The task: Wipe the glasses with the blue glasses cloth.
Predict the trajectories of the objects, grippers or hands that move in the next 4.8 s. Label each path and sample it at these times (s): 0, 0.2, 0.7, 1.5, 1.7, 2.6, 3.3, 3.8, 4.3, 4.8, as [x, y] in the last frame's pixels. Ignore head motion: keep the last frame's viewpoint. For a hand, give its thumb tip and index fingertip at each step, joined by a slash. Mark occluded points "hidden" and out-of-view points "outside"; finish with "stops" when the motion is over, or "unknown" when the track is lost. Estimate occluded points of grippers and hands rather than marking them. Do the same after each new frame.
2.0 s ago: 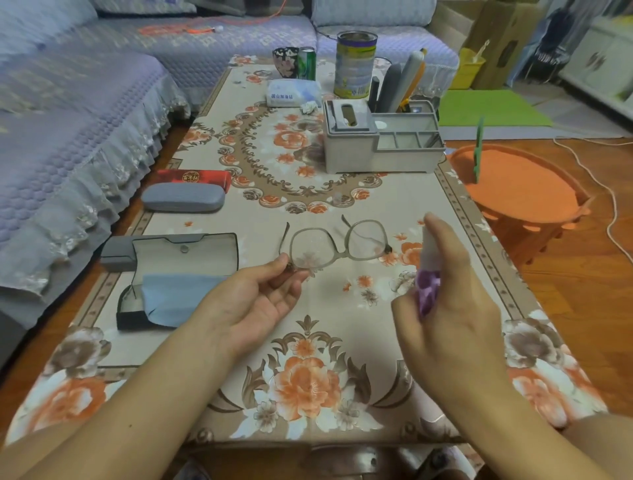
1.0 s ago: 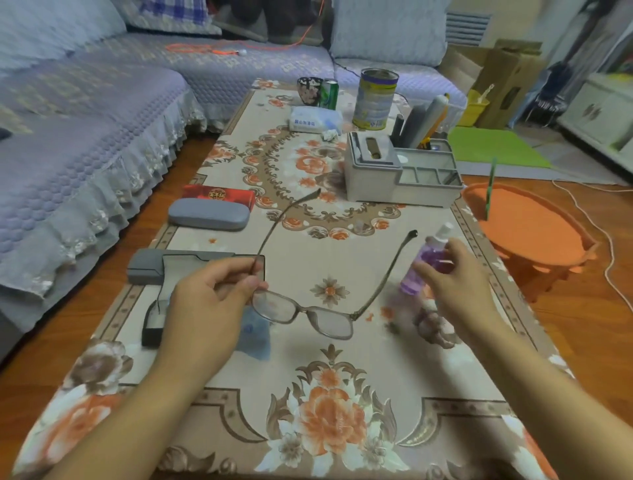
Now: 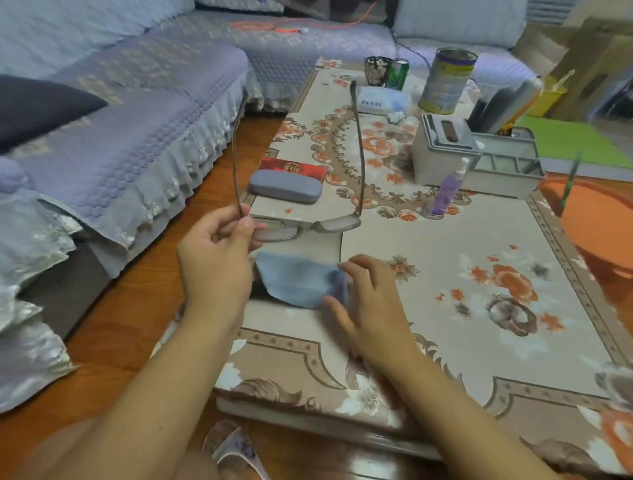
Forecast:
gray-framed eyeglasses: [307, 227] [298, 241] [295, 247] [390, 247] [424, 265] [502, 339] [519, 365] [524, 372] [509, 374] [515, 403]
blue glasses cloth: [300, 280] [298, 282] [299, 285] [483, 301] [545, 301] [591, 289] [531, 319] [511, 337] [498, 365] [475, 380]
left hand: [244, 221]/[248, 205] [239, 234]/[242, 218] [236, 239]/[240, 223] [331, 232]/[333, 219] [367, 244]/[372, 232] [453, 281]/[470, 265] [479, 290]/[502, 273] [479, 299]/[502, 287] [486, 317]/[511, 307] [493, 318]/[508, 310]
right hand: [330, 293]/[342, 266] [324, 306]/[325, 275] [332, 293]/[325, 286] [497, 282]/[490, 247] [534, 270]/[533, 246] [617, 232]/[602, 227] [545, 263]/[532, 263] [488, 313]/[496, 303] [491, 350]/[490, 339] [469, 334]/[468, 346]

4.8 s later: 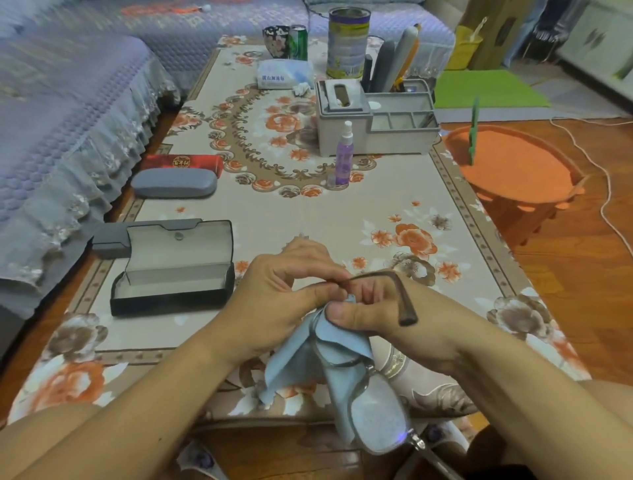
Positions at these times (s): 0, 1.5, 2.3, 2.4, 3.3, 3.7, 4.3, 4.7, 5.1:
gray-framed eyeglasses: [364, 372] [367, 366] [367, 366] [364, 364] [367, 361] [367, 381] [342, 309] [347, 304] [362, 323]
blue glasses cloth: [324, 358] [326, 349] [324, 365] [323, 342] [324, 342] [328, 366] [443, 236] [422, 249] [374, 240]
left hand: [343, 288]/[355, 277] [344, 284]/[352, 273] [349, 281]/[356, 272] [344, 276]/[352, 270] [329, 273]/[338, 265] [348, 283]/[362, 277] [294, 252]/[307, 240] [303, 248]/[310, 237] [321, 262]/[327, 250]
right hand: [327, 309]/[324, 323] [321, 297]/[310, 306] [318, 306]/[310, 316] [331, 328]/[307, 323] [330, 302]/[318, 314] [314, 340]/[310, 325] [445, 206]/[438, 204] [440, 195]/[439, 233] [367, 241]/[387, 251]

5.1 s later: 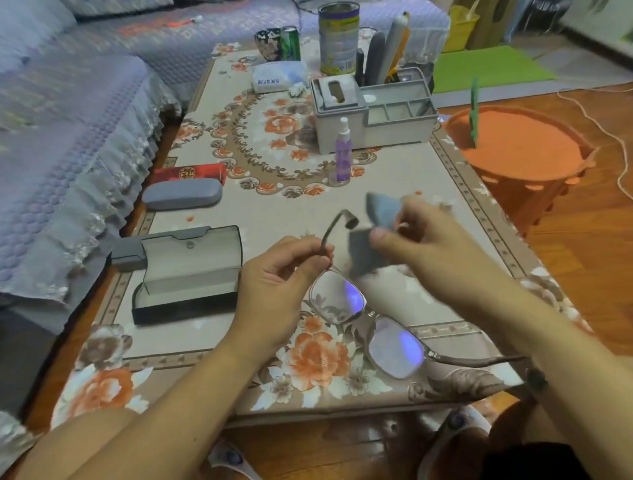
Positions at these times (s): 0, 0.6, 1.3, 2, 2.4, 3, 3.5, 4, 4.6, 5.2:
gray-framed eyeglasses: [369, 314] [382, 342] [372, 359] [370, 354] [377, 368] [360, 375] [367, 346] [368, 370] [362, 368] [334, 284]
blue glasses cloth: [374, 233] [344, 322] [331, 331] [316, 356] [338, 366] [321, 371] [324, 330] [328, 361] [334, 361] [399, 262]
left hand: [325, 258]/[330, 246] [349, 276]/[360, 265] [347, 282]/[357, 271] [345, 270]/[354, 258] [350, 278]/[361, 271] [351, 285]/[363, 277] [336, 267]/[343, 260] [354, 280]/[365, 273] [350, 283]/[358, 265] [285, 230]/[286, 214]
right hand: [368, 234]/[388, 243] [343, 313]/[336, 302] [346, 318]/[322, 314] [339, 333]/[310, 332] [312, 331]/[312, 331] [331, 355]/[308, 350] [329, 281]/[320, 299] [318, 334]/[314, 317] [334, 354]/[324, 338] [398, 222]/[385, 240]

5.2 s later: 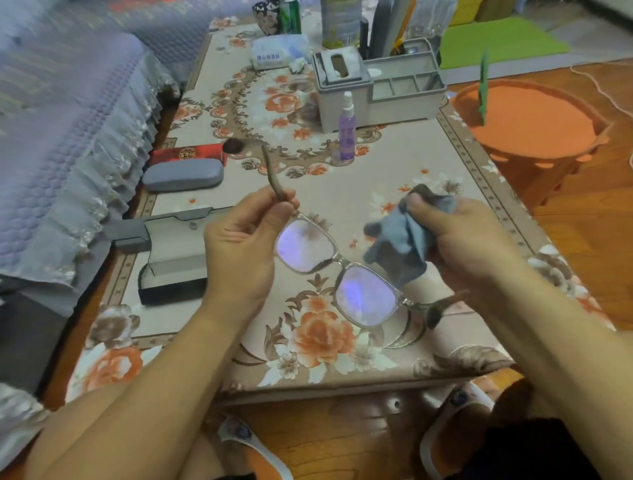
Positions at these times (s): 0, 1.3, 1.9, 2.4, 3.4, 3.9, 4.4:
gray-framed eyeglasses: [340, 261] [371, 303] [382, 316] [383, 313] [393, 332] [347, 243] [350, 245]
blue glasses cloth: [405, 240] [352, 283] [357, 293] [361, 286] [352, 311] [445, 218] [434, 283]
left hand: [289, 207]/[291, 190] [338, 231]/[348, 215] [354, 235]/[360, 228] [348, 242]/[360, 231] [356, 245]/[369, 236] [277, 212]/[283, 200] [280, 210]/[288, 200]
right hand: [405, 198]/[391, 217] [352, 288]/[339, 275] [333, 270]/[331, 274] [349, 277]/[351, 282] [331, 292]/[326, 287] [447, 179]/[435, 182] [403, 243]/[394, 259]

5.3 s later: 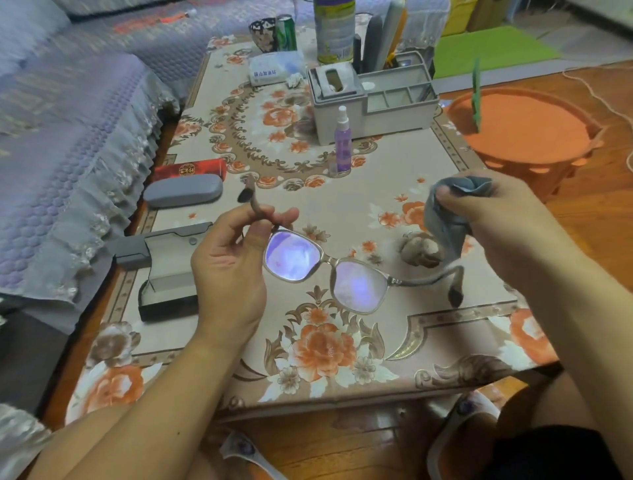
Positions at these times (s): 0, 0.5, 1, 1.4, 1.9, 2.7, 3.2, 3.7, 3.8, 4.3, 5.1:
gray-framed eyeglasses: [330, 262] [335, 260] [327, 263] [332, 266] [333, 270] [334, 267] [351, 310] [354, 336] [351, 332] [338, 326] [346, 311]
blue glasses cloth: [450, 218] [413, 236] [352, 325] [400, 323] [402, 322] [360, 300] [331, 281] [339, 307] [333, 299] [333, 317] [350, 295]
left hand: [262, 218]/[269, 211] [267, 210]/[274, 203] [261, 209]/[262, 188] [268, 209]/[276, 196] [267, 216]/[272, 197] [270, 217]/[279, 203] [312, 238]/[321, 227] [319, 248]/[333, 243] [315, 249]/[327, 241] [314, 253]/[324, 252] [328, 259]/[353, 247]
right hand: [437, 189]/[431, 191] [419, 200]/[410, 212] [361, 280]/[322, 289] [364, 282]/[359, 311] [370, 289]/[360, 306] [364, 285]/[340, 280] [327, 297]/[319, 291] [330, 312]/[317, 292] [324, 309]/[313, 285] [324, 309]/[324, 306] [346, 292]/[335, 285]

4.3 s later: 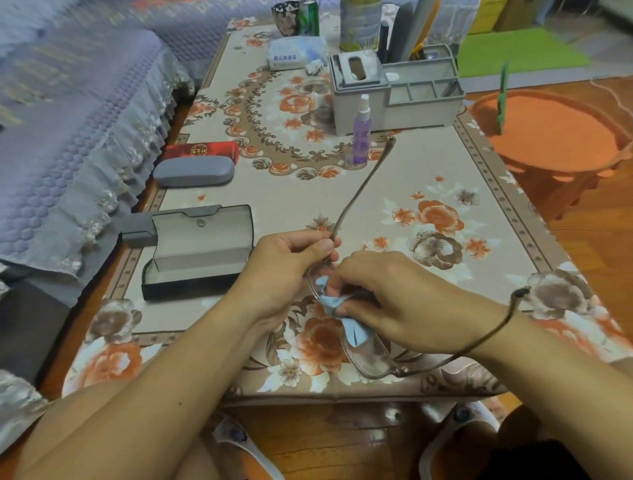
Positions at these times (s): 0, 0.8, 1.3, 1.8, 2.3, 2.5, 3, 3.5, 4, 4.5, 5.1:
gray-framed eyeglasses: [346, 322] [358, 307] [359, 295] [386, 301] [380, 294] [374, 298] [327, 242] [350, 253] [358, 268] [348, 261] [358, 262]
blue glasses cloth: [343, 312] [365, 290] [368, 291] [367, 263] [352, 259] [359, 278] [431, 226] [362, 286] [349, 322] [352, 298] [353, 306]
left hand: [326, 244]/[337, 244] [346, 250]/[370, 241] [339, 242]/[364, 238] [362, 255]/[388, 246] [352, 248]/[377, 241] [346, 249]/[375, 242] [300, 208]/[329, 186] [330, 232]/[350, 199] [334, 236]/[362, 204] [319, 231]/[348, 198] [331, 233]/[360, 207]
right hand: [334, 303]/[335, 300] [360, 286]/[350, 278] [360, 272]/[354, 268] [366, 239]/[365, 236] [366, 254]/[340, 239] [372, 273]/[350, 258] [450, 203]/[442, 199] [367, 293]/[363, 268] [343, 311]/[334, 308] [346, 275]/[320, 292] [359, 277]/[338, 295]

